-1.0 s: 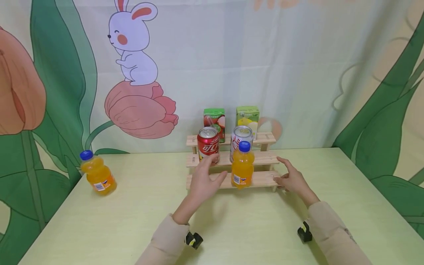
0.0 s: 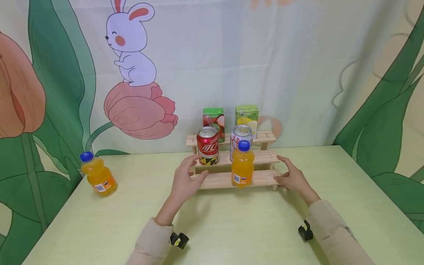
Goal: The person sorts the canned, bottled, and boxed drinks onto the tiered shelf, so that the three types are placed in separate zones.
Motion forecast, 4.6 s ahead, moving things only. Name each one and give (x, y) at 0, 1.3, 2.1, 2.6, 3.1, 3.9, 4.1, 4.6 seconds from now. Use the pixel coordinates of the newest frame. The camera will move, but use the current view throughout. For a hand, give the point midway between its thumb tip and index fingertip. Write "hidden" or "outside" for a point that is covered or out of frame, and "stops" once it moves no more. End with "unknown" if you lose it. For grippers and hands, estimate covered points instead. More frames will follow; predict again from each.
left hand: (205, 161) (172, 160) (152, 158) (138, 159) (124, 158) (96, 164) stops

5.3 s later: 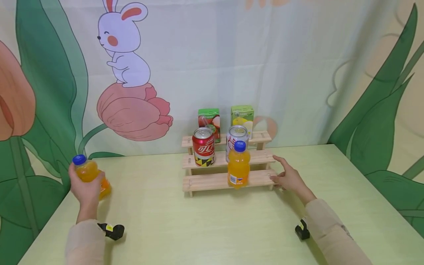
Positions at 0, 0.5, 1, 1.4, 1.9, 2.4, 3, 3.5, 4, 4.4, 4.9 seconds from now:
orange juice bottle with blue cap: (92, 179) (92, 179) (90, 177) (95, 175) (103, 173) (110, 172) (118, 171) (123, 171) (130, 170) (137, 173) (149, 175)
left hand: (97, 163) (96, 163) (94, 161) (99, 160) (107, 159) (116, 157) (123, 157) (128, 157) (135, 157) (142, 160) (154, 163)

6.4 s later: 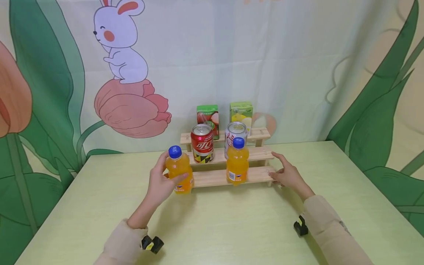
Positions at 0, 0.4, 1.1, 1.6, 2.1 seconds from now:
orange juice bottle with blue cap: (180, 172) (188, 169) (199, 167) (200, 165) hidden
left hand: (184, 159) (193, 157) (202, 154) (203, 152) unknown

